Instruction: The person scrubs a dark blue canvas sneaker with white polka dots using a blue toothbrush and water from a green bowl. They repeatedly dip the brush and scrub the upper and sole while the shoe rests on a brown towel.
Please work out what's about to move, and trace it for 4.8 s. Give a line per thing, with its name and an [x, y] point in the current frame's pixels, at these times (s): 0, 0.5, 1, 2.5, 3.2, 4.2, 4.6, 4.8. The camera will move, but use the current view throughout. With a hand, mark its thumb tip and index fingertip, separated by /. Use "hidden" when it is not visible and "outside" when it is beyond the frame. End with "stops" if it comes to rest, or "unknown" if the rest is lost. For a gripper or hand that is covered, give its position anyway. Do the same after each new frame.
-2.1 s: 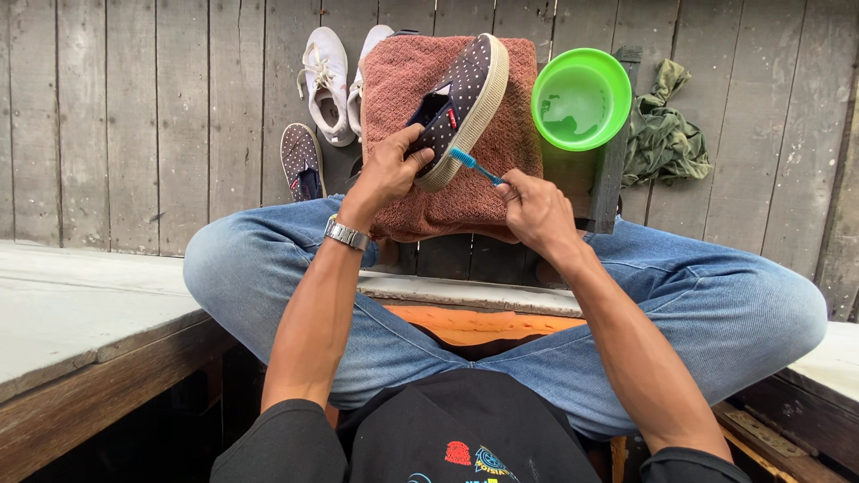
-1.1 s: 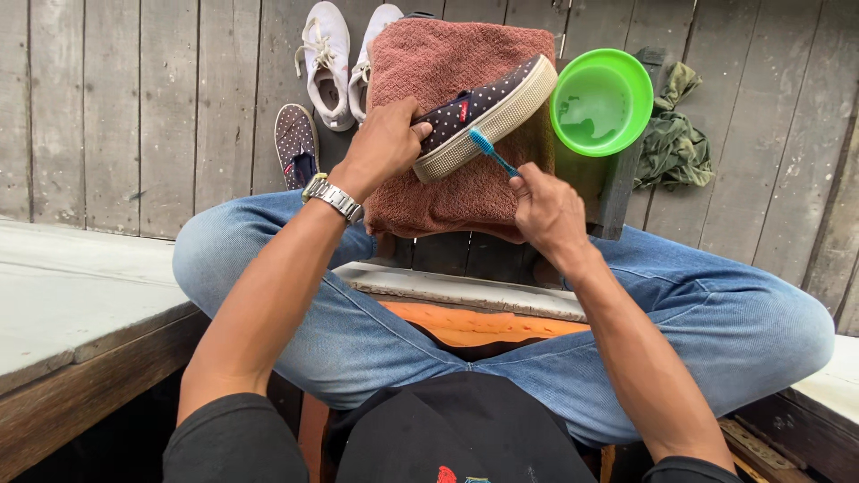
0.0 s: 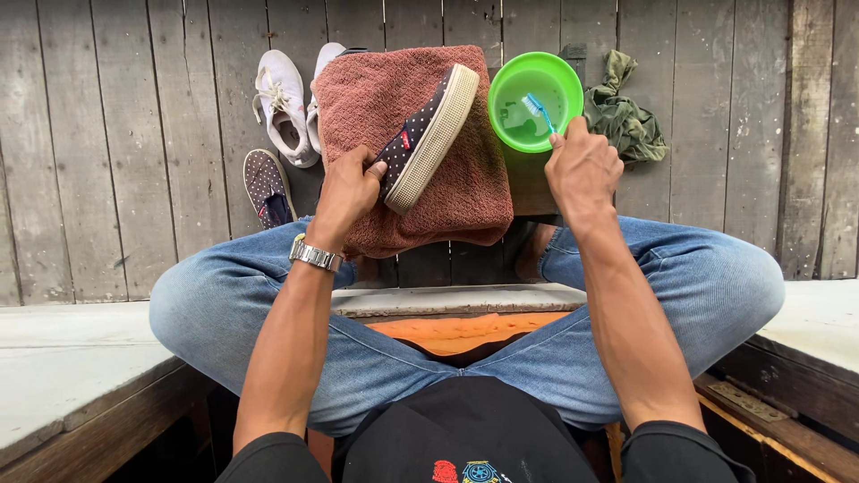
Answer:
blue toothbrush: [542, 115] [538, 120] [542, 131] [452, 157] [461, 142] [442, 165] [440, 173] [460, 149]
right hand: [559, 135]/[570, 148] [561, 137]/[567, 152] [560, 153]/[573, 156] [475, 176]/[480, 173] [489, 164]/[484, 169] [480, 185]/[470, 184] [469, 193]/[462, 197] [483, 172]/[481, 176]

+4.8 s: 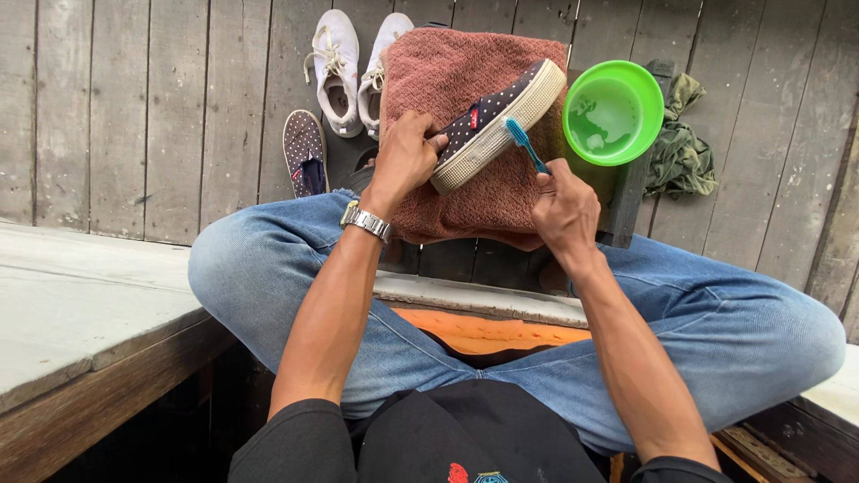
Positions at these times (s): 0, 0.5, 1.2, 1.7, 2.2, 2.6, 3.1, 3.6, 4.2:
blue toothbrush: [528, 146] [499, 164] [493, 172] [520, 150] [512, 157] [489, 176] [525, 147] [502, 165] [513, 156]
right hand: [547, 175]/[544, 178] [527, 191]/[520, 191] [517, 198]/[513, 205] [543, 181]/[534, 186] [532, 183]/[526, 188] [515, 203]/[508, 206] [542, 177]/[540, 177] [526, 193]/[518, 192] [537, 185]/[528, 190]

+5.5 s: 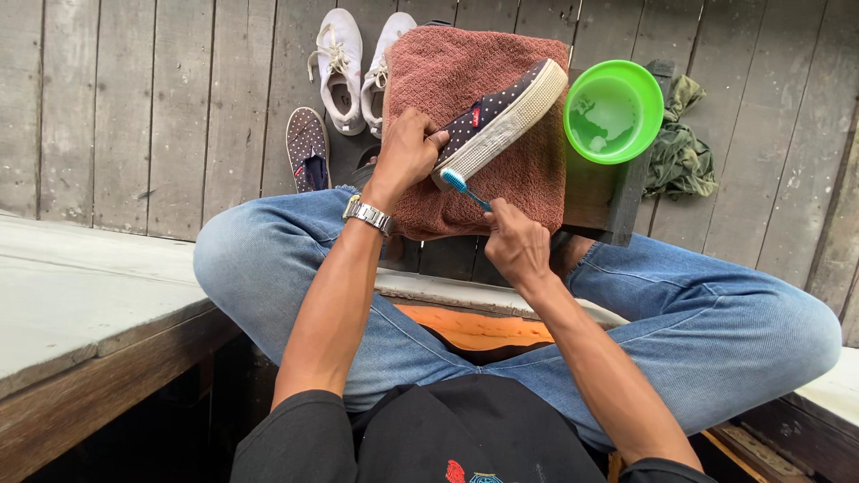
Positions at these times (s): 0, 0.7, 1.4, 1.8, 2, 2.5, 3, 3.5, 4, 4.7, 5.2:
dark blue polka-dot sneaker: [497, 122] [497, 122] [471, 146] [463, 143] [467, 141] [461, 137] [452, 140] [457, 142] stops
blue toothbrush: [467, 192] [511, 164] [503, 182] [499, 178] [530, 164] [530, 161] [523, 162] [514, 166] [511, 169] [523, 161] [530, 157]
left hand: [448, 135]/[437, 140] [440, 142]/[434, 138] [442, 119]/[443, 126] [411, 102]/[413, 109] [429, 95]/[428, 101] [409, 99]/[417, 108] [401, 107]/[409, 108] [417, 111]/[426, 109] [417, 111]/[422, 107] [422, 109]/[429, 106] [427, 112]/[435, 106]
right hand: [494, 217]/[490, 218] [526, 188]/[528, 192] [517, 212]/[511, 217] [512, 208]/[505, 215] [538, 194]/[529, 200] [539, 191]/[529, 197] [533, 188]/[523, 197] [524, 195]/[517, 201] [520, 197]/[511, 205] [530, 190]/[517, 199] [534, 185]/[522, 196]

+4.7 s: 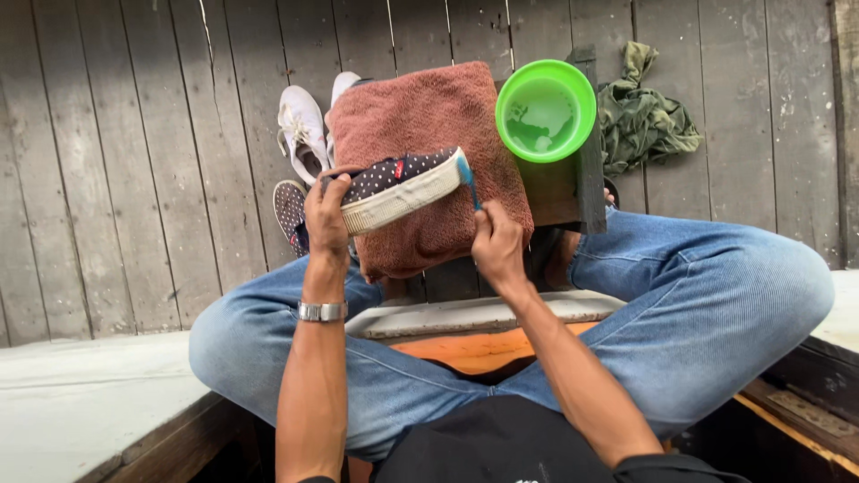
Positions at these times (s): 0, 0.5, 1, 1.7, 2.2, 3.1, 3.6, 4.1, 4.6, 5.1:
blue toothbrush: [470, 184] [476, 178] [476, 180] [452, 202] [451, 204] [447, 213] [444, 221] [457, 214] [456, 215] [453, 223]
left hand: [348, 174]/[357, 167] [353, 175]/[362, 166] [354, 175]/[364, 165] [353, 176]/[360, 166] [360, 177]/[367, 167] [362, 182]/[372, 167] [363, 183]/[373, 165] [367, 188]/[377, 169] stops
right hand: [484, 209]/[477, 220] [488, 203]/[481, 216] [488, 205]/[480, 214] [466, 225]/[461, 236] [463, 229]/[459, 238] [458, 240]/[453, 248] [459, 250]/[454, 256] [464, 238]/[462, 245] [469, 245]/[461, 250] [463, 249]/[459, 254]

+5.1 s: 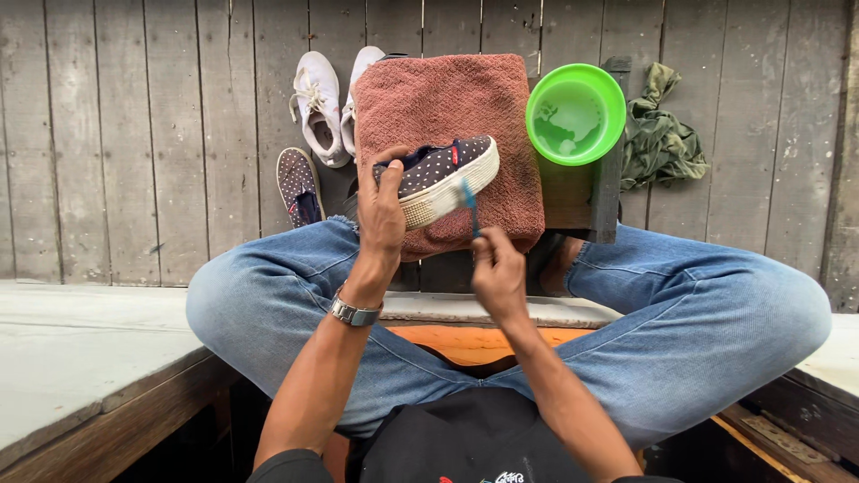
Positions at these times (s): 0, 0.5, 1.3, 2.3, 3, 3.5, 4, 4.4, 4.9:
dark blue polka-dot sneaker: [435, 180] [433, 177] [432, 175] [427, 174] [421, 169] stops
blue toothbrush: [472, 211] [454, 221] [452, 219] [494, 183] [470, 192] [487, 181] [497, 171] [474, 187] [483, 181]
left hand: [397, 160]/[407, 145] [402, 160]/[410, 145] [397, 160]/[406, 145] [386, 152]/[397, 139] [387, 150]/[394, 132] [386, 154]/[389, 131] [372, 145]/[377, 130] [368, 149]/[374, 132] [366, 148]/[370, 132]
right hand: [479, 238]/[473, 242] [466, 250]/[460, 257] [464, 245]/[458, 251] [500, 213]/[492, 218] [481, 221]/[473, 228] [491, 210]/[483, 216] [502, 201]/[493, 207] [482, 217]/[474, 224] [490, 209]/[482, 216]

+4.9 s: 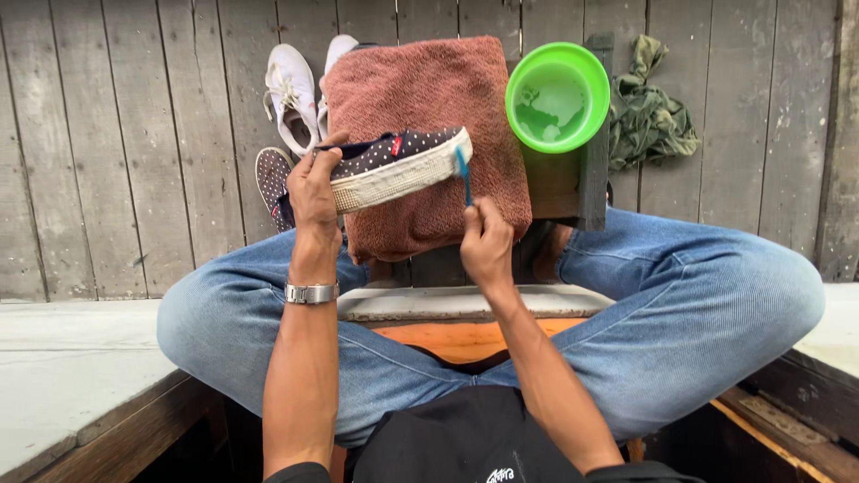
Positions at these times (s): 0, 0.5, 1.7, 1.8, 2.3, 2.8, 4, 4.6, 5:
dark blue polka-dot sneaker: [395, 166] [394, 165] [394, 169] [394, 167] [396, 169] [397, 169] [405, 173] [412, 183] [414, 182]
blue toothbrush: [464, 176] [478, 164] [468, 176] [477, 167] [475, 172] [475, 173] [463, 195] [469, 208] [466, 207]
left hand: [338, 150]/[342, 133] [337, 151]/[341, 132] [343, 155]/[344, 132] [342, 154]/[345, 132] [345, 157]/[348, 130] [347, 156]/[352, 129] [373, 153]/[378, 133] [370, 153]/[383, 137] [368, 155]/[383, 142]
right hand: [474, 205]/[466, 213] [485, 193]/[478, 201] [475, 209]/[467, 216] [485, 195]/[473, 206] [481, 204]/[471, 213] [481, 205]/[471, 213] [470, 222]/[461, 228] [471, 235]/[465, 238] [471, 231]/[465, 237]

